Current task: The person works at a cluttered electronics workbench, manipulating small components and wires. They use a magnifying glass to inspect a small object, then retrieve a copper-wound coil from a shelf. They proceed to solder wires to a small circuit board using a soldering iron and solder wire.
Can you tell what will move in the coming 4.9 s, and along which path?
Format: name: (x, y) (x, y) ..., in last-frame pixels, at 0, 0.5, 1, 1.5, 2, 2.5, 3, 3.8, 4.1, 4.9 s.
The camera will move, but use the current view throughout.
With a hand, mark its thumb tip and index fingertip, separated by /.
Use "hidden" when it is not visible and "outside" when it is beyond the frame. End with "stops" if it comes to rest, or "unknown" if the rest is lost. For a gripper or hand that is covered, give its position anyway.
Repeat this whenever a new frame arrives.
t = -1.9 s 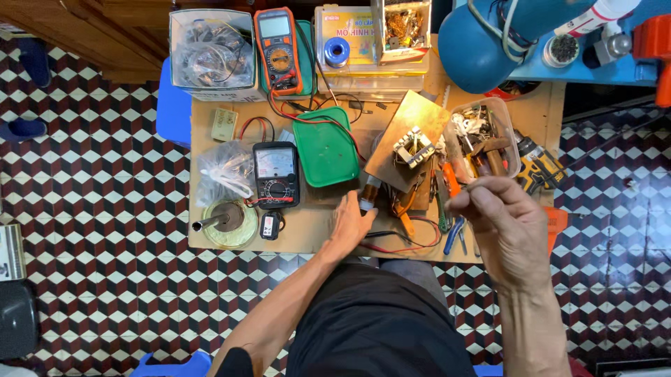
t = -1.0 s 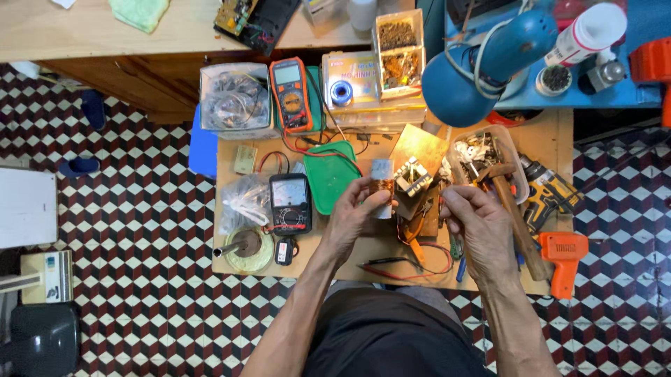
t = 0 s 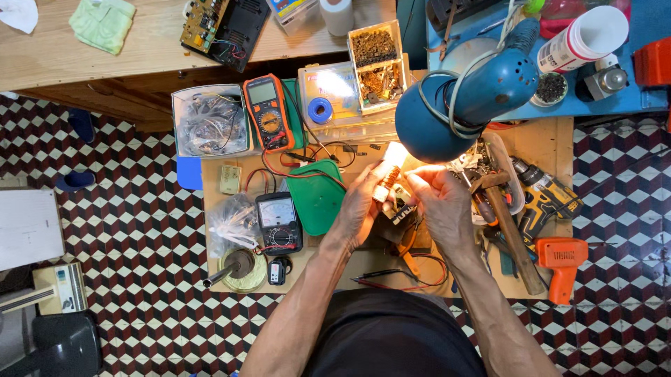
white tube spool of copper wire: (389, 174) (392, 176) (387, 175) (390, 185) (389, 182) (391, 174) (391, 174) (394, 175) (395, 175) (362, 238)
left hand: (381, 169)/(391, 159) (385, 170)/(392, 163) (380, 166)/(393, 170) (402, 198)/(391, 178) (399, 192)/(390, 172) (400, 185)/(392, 158) (401, 189)/(392, 158) (392, 173)/(394, 164) (389, 171)/(399, 166) (365, 236)/(357, 226)
right hand: (411, 179)/(410, 176) (405, 184)/(409, 184) (410, 197)/(413, 195) (422, 197)/(416, 196) (413, 193)/(413, 195) (415, 190)/(417, 197) (413, 194)/(415, 196) (414, 196)/(414, 196) (412, 196)/(410, 195) (378, 219)/(382, 221)

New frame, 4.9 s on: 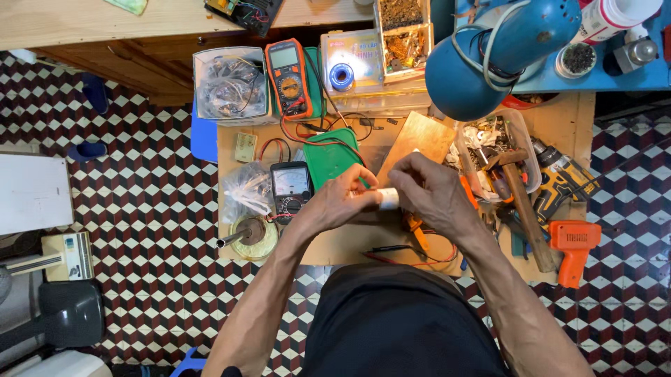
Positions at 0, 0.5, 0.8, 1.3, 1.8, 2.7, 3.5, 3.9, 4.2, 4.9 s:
white tube spool of copper wire: (375, 199) (365, 177) (363, 182) (376, 197) (374, 174) (381, 225) (399, 239) (404, 241) (405, 247) (416, 251)
left hand: (379, 196)/(371, 188) (358, 159)/(365, 160) (353, 163)/(372, 164) (379, 192)/(372, 188) (369, 161)/(372, 164) (380, 224)/(388, 218) (404, 248)/(402, 223) (406, 255)/(404, 224) (408, 263)/(406, 233) (416, 269)/(416, 234)
right hand: (395, 175)/(398, 180) (389, 187)/(383, 190) (395, 188)/(385, 190) (392, 175)/(395, 177) (395, 184)/(387, 180) (393, 212)/(390, 202) (421, 210)/(411, 184) (416, 189)/(414, 142) (412, 181)/(421, 143) (407, 167)/(431, 140)

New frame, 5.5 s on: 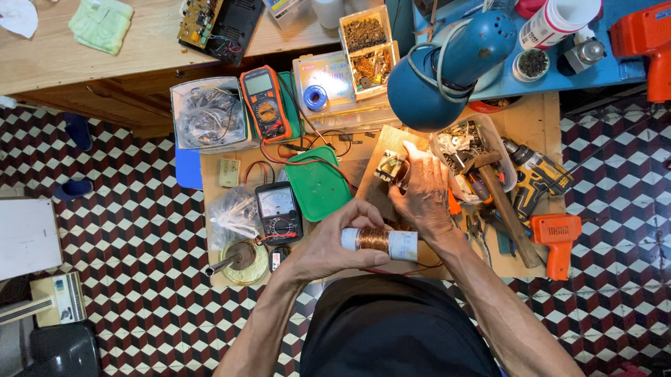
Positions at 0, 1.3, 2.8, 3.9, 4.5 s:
white tube spool of copper wire: (379, 242) (376, 160) (346, 182) (303, 198) (345, 324)
small transformer with white bobbin: (391, 167) (395, 186) (394, 190) (391, 176) (398, 171)
left hand: (383, 262)/(378, 227) (378, 174)/(372, 144) (348, 204)/(343, 152) (291, 232)/(302, 157) (340, 355)/(357, 296)
right hand: (396, 187)/(407, 147) (399, 203)/(399, 165) (391, 198)/(397, 160) (398, 191)/(399, 157) (381, 226)/(371, 213)

